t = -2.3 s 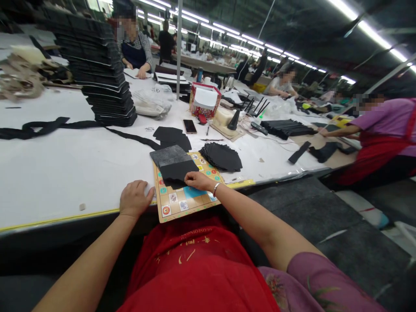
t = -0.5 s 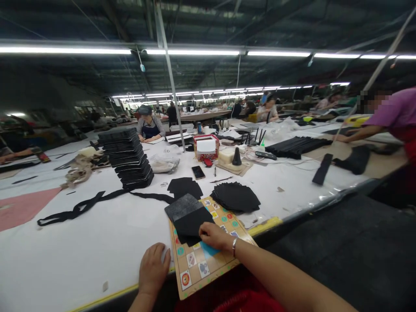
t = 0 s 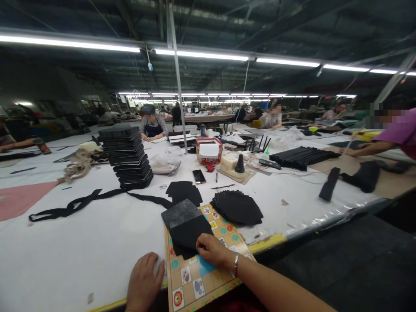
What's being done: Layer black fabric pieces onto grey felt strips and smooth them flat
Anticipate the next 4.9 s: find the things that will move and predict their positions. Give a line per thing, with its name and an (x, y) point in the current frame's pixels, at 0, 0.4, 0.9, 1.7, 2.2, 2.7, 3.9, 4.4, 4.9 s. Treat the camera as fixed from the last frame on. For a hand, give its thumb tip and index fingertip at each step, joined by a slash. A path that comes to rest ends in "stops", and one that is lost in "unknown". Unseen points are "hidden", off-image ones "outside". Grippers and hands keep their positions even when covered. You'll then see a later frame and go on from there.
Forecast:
left hand: (161, 263)/(159, 260) (161, 263)/(159, 260) (168, 257)/(169, 250) (185, 249)/(182, 243) (181, 251)/(182, 247) (172, 248)/(170, 238) (176, 255)/(179, 248) (177, 240)/(177, 238) (176, 240)/(175, 233)
right hand: (202, 250)/(198, 252) (201, 250)/(198, 253) (203, 244)/(201, 246) (194, 239)/(195, 241) (187, 245)/(188, 251) (189, 247)/(194, 244) (185, 242)/(184, 239) (188, 227)/(193, 232) unknown

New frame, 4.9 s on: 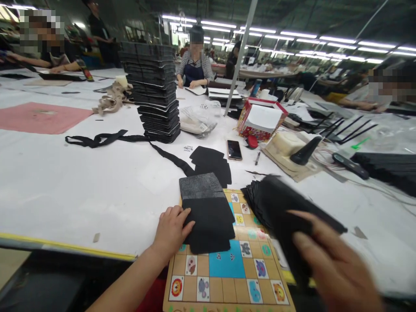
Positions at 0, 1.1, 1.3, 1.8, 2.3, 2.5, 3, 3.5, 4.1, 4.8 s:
black fabric piece: hidden (215, 268) (216, 269) (216, 270) (217, 269) (216, 271) (217, 271) (214, 272) (214, 272) (276, 223)
left hand: (190, 219)/(190, 210) (194, 252)/(194, 238) (193, 251)/(194, 238) (197, 250)/(195, 233) (195, 244)/(195, 232) (201, 245)/(205, 236) (206, 249)/(211, 231) (215, 264)/(222, 233) (201, 256)/(204, 233) unknown

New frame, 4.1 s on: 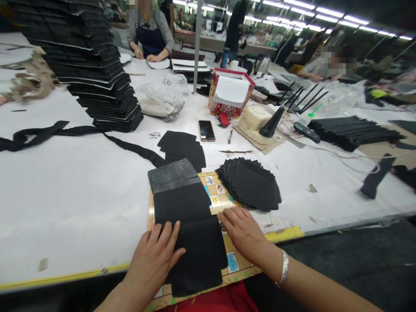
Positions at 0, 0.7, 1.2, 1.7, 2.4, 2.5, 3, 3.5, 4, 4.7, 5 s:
black fabric piece: (196, 253) (251, 195) (254, 181) stops
black fabric piece: (182, 204) (182, 204) (182, 204) (181, 209) (182, 207) (182, 208) (199, 207) (187, 240) (182, 232) (184, 149) (179, 145)
right hand: (225, 223)/(215, 215) (264, 183)/(262, 180) (213, 206)/(209, 193) (192, 213)/(189, 220) (187, 220)/(184, 226) (188, 212)/(189, 218) (215, 229)/(209, 232) (176, 215)/(177, 208) (181, 221)/(182, 222) (182, 131)/(185, 129) (187, 145)/(185, 139)

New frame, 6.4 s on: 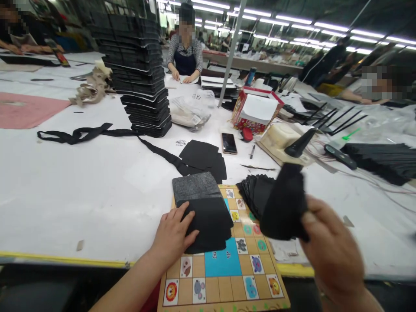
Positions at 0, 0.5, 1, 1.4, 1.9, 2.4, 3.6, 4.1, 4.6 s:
black fabric piece: (285, 205) (207, 253) (207, 251) (209, 250) (208, 253) (212, 257) (212, 259) (279, 209) (279, 206)
left hand: (194, 229)/(195, 214) (184, 238)/(189, 230) (188, 237)/(190, 226) (188, 236)/(190, 225) (186, 230)/(185, 218) (199, 236)/(202, 221) (196, 242)/(198, 222) unknown
right hand: (291, 211)/(282, 205) (204, 229)/(201, 226) (198, 222)/(198, 220) (204, 227)/(196, 221) (202, 229)/(195, 222) (234, 234)/(223, 226) (230, 243)/(230, 237) (299, 198)/(299, 194) (223, 246)/(216, 232)

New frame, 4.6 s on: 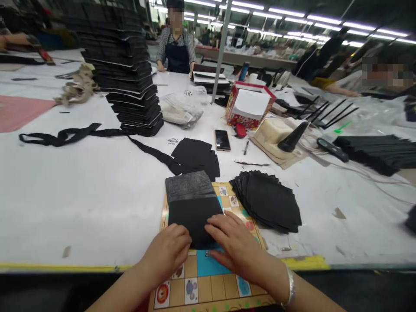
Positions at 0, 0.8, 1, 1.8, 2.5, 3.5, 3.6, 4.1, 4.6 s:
black fabric piece: (194, 220) hidden hidden (204, 256) (193, 254) (191, 258) (191, 258) (197, 260) (197, 263)
left hand: (190, 242)/(193, 246) (185, 236)/(190, 226) (183, 233)/(188, 225) (184, 236)/(189, 225) (176, 239)/(178, 224) (175, 231)/(173, 215) (179, 233)/(177, 217) (193, 245)/(190, 221) (201, 257)/(203, 225)

